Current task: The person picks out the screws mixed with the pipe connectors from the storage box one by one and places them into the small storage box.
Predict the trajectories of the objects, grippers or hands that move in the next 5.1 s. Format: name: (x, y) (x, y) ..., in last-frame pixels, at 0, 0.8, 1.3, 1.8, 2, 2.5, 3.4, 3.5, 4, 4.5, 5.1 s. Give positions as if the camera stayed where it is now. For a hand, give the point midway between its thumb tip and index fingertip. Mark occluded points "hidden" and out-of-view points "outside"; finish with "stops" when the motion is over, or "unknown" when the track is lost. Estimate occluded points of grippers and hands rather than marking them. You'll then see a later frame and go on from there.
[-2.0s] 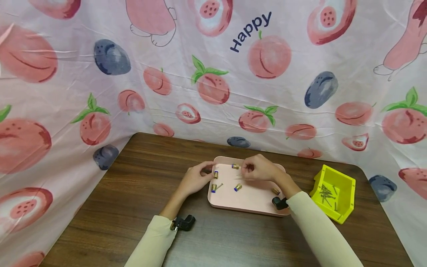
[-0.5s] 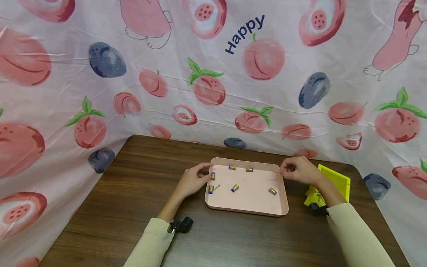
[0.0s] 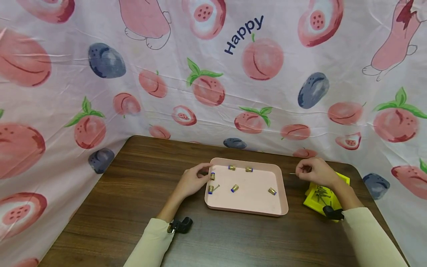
thin metal screw: (294, 174) (320, 176) (326, 180) hidden hidden hidden hidden hidden hidden hidden hidden
right hand: (289, 174) (314, 176) (319, 180) (318, 177) (315, 174) (300, 171) (269, 167) (266, 167) (252, 166) (240, 166) (225, 173)

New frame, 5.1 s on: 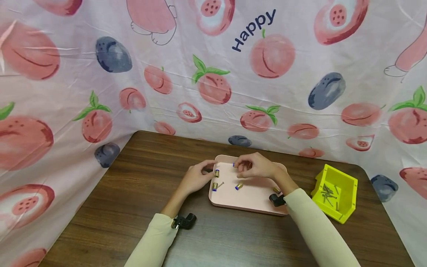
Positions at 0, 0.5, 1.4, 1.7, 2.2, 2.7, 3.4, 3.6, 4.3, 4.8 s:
thin metal screw: (221, 185) (221, 185) (221, 185) (220, 185) (221, 185) (223, 184) (232, 181) (235, 180) (247, 177) (256, 175)
right hand: (229, 172) (219, 180) (216, 183) (216, 183) (218, 183) (221, 182) (230, 178) (234, 178) (246, 176) (255, 175)

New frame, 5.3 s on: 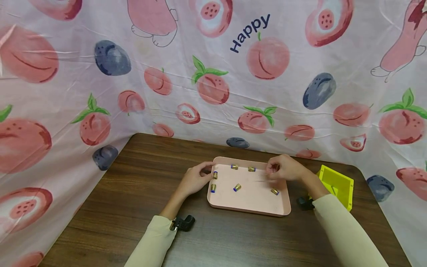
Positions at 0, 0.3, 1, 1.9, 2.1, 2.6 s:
thin metal screw: (263, 175) (271, 174) (290, 174) (316, 175) (323, 176) (330, 180)
right hand: (261, 175) (268, 174) (287, 174) (312, 176) (318, 177) (324, 181)

